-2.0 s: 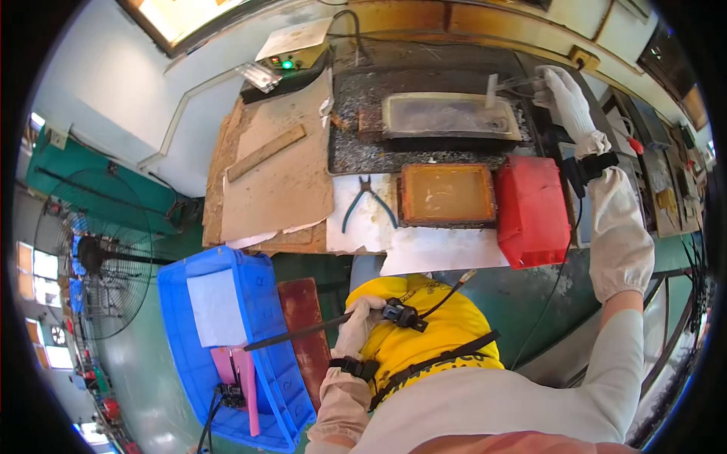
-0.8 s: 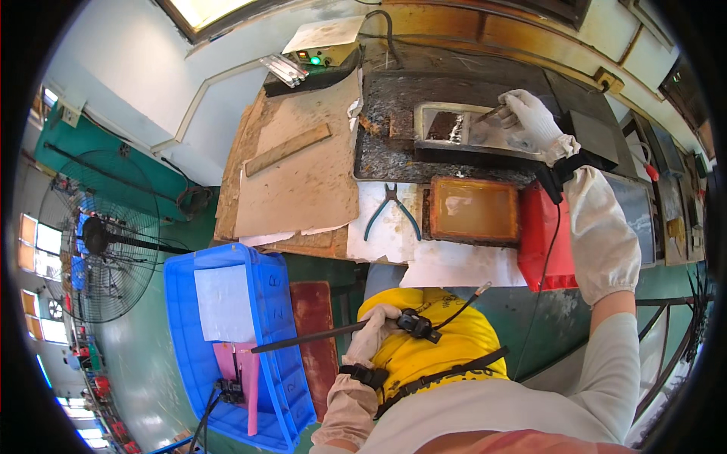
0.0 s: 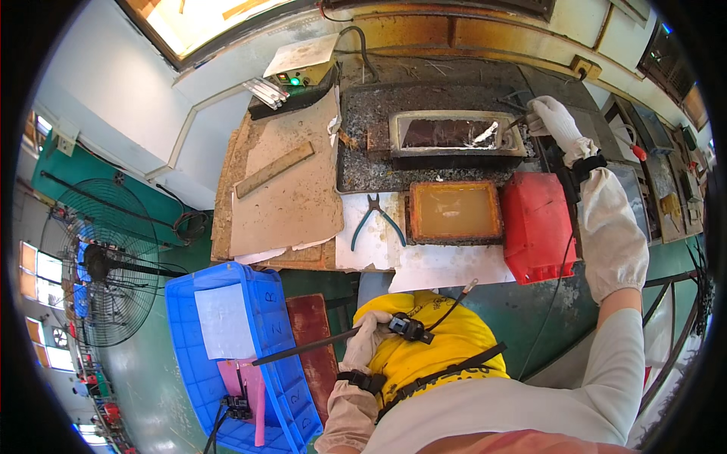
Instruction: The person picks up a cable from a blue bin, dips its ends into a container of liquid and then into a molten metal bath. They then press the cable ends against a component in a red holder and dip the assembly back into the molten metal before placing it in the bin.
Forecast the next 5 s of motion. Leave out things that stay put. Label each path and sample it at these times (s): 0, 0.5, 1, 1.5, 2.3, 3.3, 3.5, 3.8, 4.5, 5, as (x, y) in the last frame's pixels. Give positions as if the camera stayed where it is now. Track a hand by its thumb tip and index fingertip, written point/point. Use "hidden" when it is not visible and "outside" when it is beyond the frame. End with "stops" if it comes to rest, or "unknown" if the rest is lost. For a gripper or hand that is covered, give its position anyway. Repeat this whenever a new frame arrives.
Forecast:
black cable assembly with connector block: (408, 328) (409, 326) (408, 326) (408, 325) (407, 325) (406, 325) (407, 324) (406, 325) (415, 325) (323, 338)
T-shaped metal scraper: (513, 123) (509, 100) (505, 122) (514, 112) (517, 127) (527, 110) (523, 107) (536, 123) hidden hidden
left hand: (370, 315)/(384, 317) (370, 314)/(385, 317) (371, 314)/(385, 317) (369, 314)/(384, 316) (369, 314)/(384, 316) (369, 313)/(384, 315) (369, 313)/(384, 315) (368, 314)/(383, 316) (382, 313)/(396, 316) (272, 351)/(305, 344)
right hand: (535, 102)/(530, 105) (529, 90)/(523, 96) (524, 103)/(522, 110) (547, 102)/(538, 101) (544, 116)/(536, 117) (555, 106)/(549, 103) (546, 108)/(542, 106) (556, 107)/(551, 106) (578, 139)/(575, 135) (602, 137)/(599, 135)

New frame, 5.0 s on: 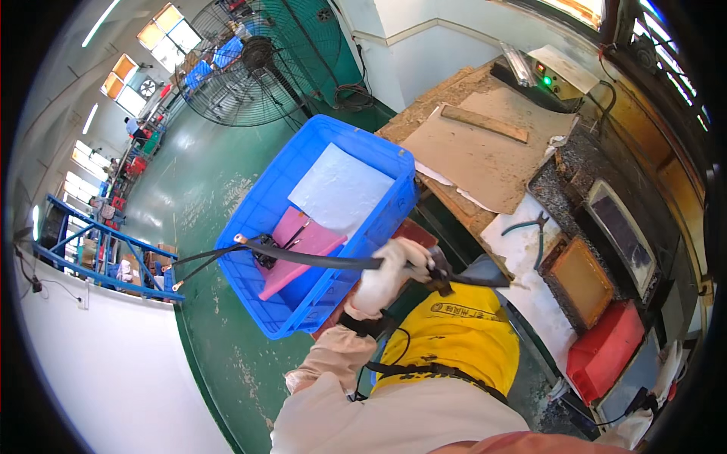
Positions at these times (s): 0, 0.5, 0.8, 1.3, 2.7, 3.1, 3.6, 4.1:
black cable assembly with connector block: (437, 272) (355, 224) (364, 219) (346, 254) (340, 218) stops
silver solder bar: hidden hidden hidden hidden (523, 68) (528, 73) (551, 82) (647, 183)
left hand: (396, 243)/(420, 263) (310, 220)/(335, 216) (304, 226)/(326, 222) (310, 246)/(324, 247) (368, 252)/(363, 240) (367, 253)/(362, 244) (367, 248)/(359, 242) (369, 237)/(363, 231)
right hand: (675, 343)/(675, 340) (701, 215)/(699, 197) (578, 18)/(574, 13) (527, 94)/(527, 98) (542, 90)/(551, 94) (540, 98)/(543, 111) (576, 113)/(578, 124) (680, 238)/(683, 239)

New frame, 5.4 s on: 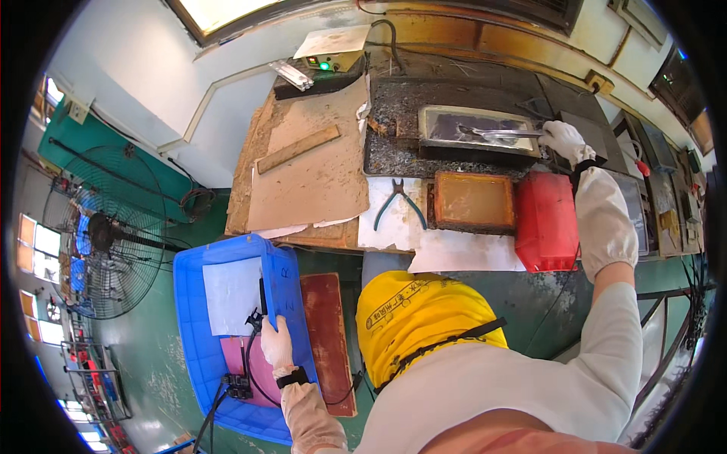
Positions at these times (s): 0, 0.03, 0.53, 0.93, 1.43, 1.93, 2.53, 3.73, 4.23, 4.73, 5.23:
silver solder bar: (507, 134) (508, 134) (517, 138) (530, 139) (530, 139) (530, 139) (530, 139) (530, 139) (530, 139) (530, 139) hidden
right hand: (543, 140)/(547, 133) (544, 142)/(546, 134) (556, 143)/(550, 136) (592, 170)/(590, 165) (576, 173)/(579, 164) (584, 153)/(579, 149) (598, 160)/(595, 147) (577, 162)/(574, 153) (574, 162)/(571, 153) (573, 162)/(569, 154) (584, 162)/(577, 153)

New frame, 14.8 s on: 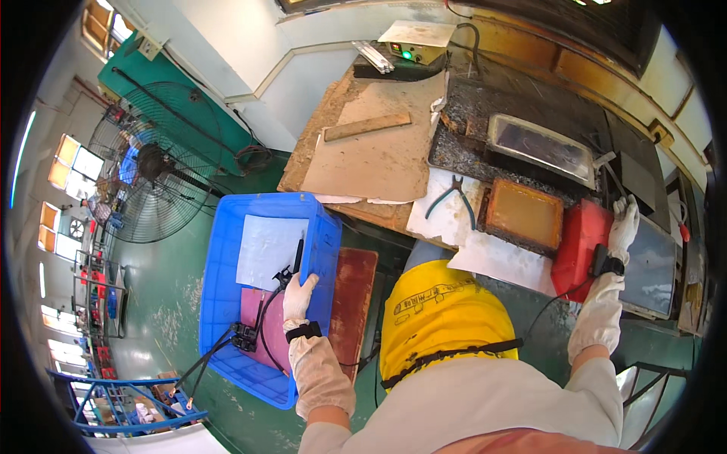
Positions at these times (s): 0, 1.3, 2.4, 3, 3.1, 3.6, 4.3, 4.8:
T-shaped metal scraper: (611, 173) (611, 161) (585, 155) (572, 151) (568, 150) (556, 146) (614, 172) (615, 167)
right hand: (632, 204)/(629, 195) (626, 150)/(623, 152) (606, 140)/(602, 144) (592, 140)/(587, 143) (591, 143)/(586, 145) (587, 148)/(582, 150) (643, 174)/(637, 174) (635, 153)/(633, 156)

